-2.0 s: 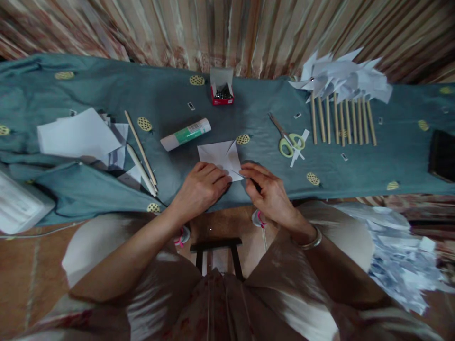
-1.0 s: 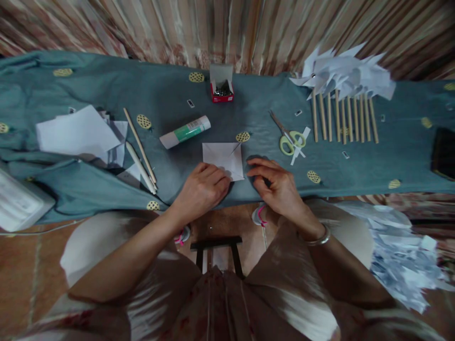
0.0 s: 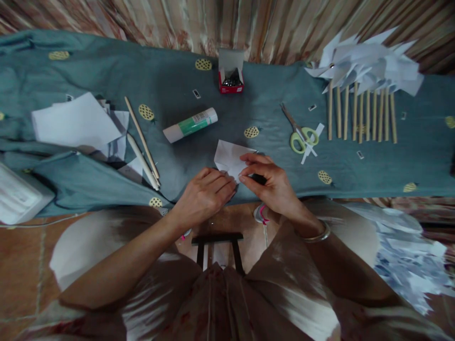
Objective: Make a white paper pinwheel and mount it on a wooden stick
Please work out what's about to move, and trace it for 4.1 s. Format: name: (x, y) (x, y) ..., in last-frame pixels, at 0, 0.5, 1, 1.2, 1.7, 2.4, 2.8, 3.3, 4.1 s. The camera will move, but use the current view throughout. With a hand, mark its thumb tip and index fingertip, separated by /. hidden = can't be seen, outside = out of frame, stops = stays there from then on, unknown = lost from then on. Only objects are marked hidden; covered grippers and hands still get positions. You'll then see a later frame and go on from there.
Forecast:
left hand: (234, 190)/(236, 185) (232, 189)/(235, 186) (233, 188)/(233, 187) (232, 188)/(233, 186) (231, 189)/(233, 186) (232, 187)/(233, 186) (232, 187)/(232, 186) (233, 187)/(232, 187) (227, 184)/(230, 181)
right hand: (242, 178)/(240, 181) (240, 174)/(237, 177) (238, 175)/(236, 174) (240, 180)/(238, 176) (240, 180)/(236, 178) (241, 180)/(233, 174) (241, 181)/(228, 173) (240, 182)/(226, 174) (258, 161)/(245, 149)

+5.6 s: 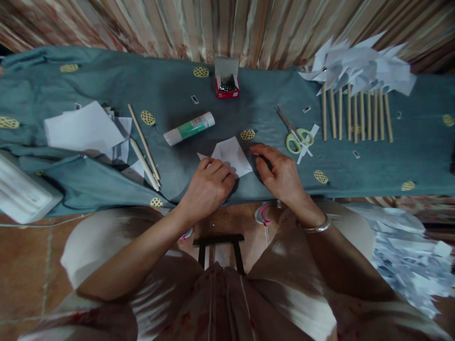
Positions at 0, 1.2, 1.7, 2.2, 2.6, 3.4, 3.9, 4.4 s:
white paper pinwheel: (226, 164) (235, 175) stops
left hand: (236, 179)/(232, 179) (233, 195)/(236, 192) (235, 195)/(235, 195) (234, 196)/(234, 195) (234, 197)/(238, 192) stops
right hand: (260, 161)/(247, 151) (253, 189)/(241, 185) (246, 192)/(242, 194) (243, 184)/(240, 188) (241, 183)/(240, 187) (243, 182)/(240, 186) (243, 182)/(240, 186) (242, 183)/(236, 183)

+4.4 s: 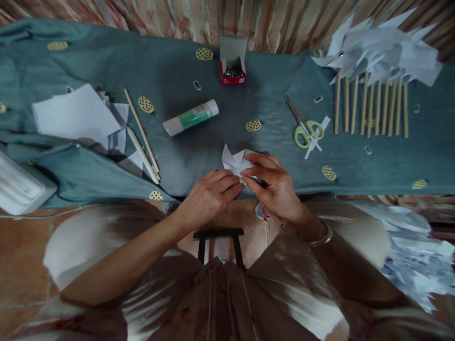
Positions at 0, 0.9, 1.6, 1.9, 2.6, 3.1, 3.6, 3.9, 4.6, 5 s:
white paper pinwheel: (238, 170) (239, 170) (241, 168) (243, 168) (246, 168) stops
left hand: (238, 191)/(243, 187) (238, 191)/(239, 188) (229, 181)/(234, 178) (228, 178)/(234, 175) (241, 188)/(241, 188) (239, 189)/(240, 187) (241, 191)/(249, 184) (244, 194)/(249, 188) stops
right hand: (246, 177)/(240, 177) (252, 182)/(236, 176) (257, 160)/(251, 147) (261, 163)/(256, 155) (265, 169)/(260, 161) (263, 182)/(260, 179) (255, 175)/(254, 177) (255, 174)/(253, 177) (253, 175)/(254, 176) (252, 178)/(245, 175)

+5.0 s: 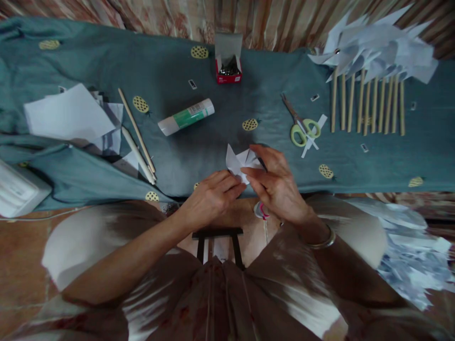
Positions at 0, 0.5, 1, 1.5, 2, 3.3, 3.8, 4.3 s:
left hand: (239, 192)/(245, 188) (240, 193)/(243, 188) (239, 193)/(243, 189) (240, 193)/(243, 189) (240, 193)/(244, 189) (236, 192)/(240, 191) (226, 174)/(234, 166) (229, 170)/(233, 169)
right hand: (249, 178)/(241, 175) (254, 177)/(239, 172) (249, 179)/(237, 171) (262, 177)/(246, 169) (263, 176)/(245, 168) (251, 174)/(246, 163) (247, 175)/(247, 175) (245, 171)/(245, 173)

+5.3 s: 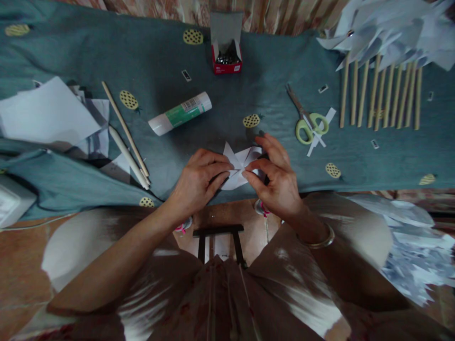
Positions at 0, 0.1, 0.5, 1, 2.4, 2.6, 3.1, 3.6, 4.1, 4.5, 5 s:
left hand: (229, 173)/(234, 171) (229, 173)/(234, 171) (229, 173)/(234, 171) (229, 173)/(234, 172) (239, 180)/(242, 176) (240, 179)/(242, 177) (234, 182)/(243, 174) (226, 173)/(231, 171) (236, 164)/(234, 168) (239, 166)/(235, 169) (241, 165)/(233, 169)
right hand: (244, 173)/(246, 174) (245, 172)/(245, 175) (244, 171)/(245, 173) (245, 172)/(239, 170) (257, 181)/(240, 170) (259, 181)/(242, 172) (257, 181)/(241, 175) stops

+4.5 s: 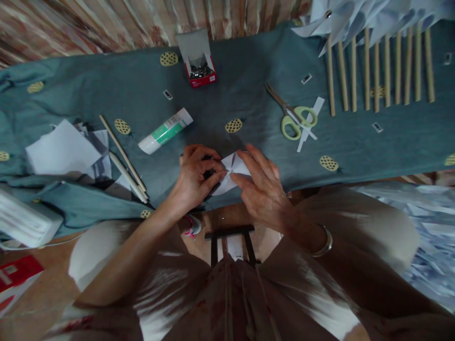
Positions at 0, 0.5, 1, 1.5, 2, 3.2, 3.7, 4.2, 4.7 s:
white paper pinwheel: (230, 174) (229, 174) (229, 174) (232, 173) (235, 169) (234, 162) (222, 148) (214, 149) (211, 150)
left hand: (226, 172)/(224, 175) (228, 172)/(223, 176) (229, 171)/(222, 174) (228, 171)/(224, 151) (226, 171)/(228, 160) (225, 164)/(221, 162) (220, 154)/(209, 141) (213, 152)/(211, 144) (210, 152)/(209, 148)
right hand: (243, 185)/(229, 180) (243, 185)/(228, 178) (243, 186)/(228, 180) (255, 176)/(238, 162) (268, 159)/(264, 130) (254, 156)/(249, 134) (224, 156)/(230, 127) (211, 152)/(219, 129) (210, 154)/(216, 130)

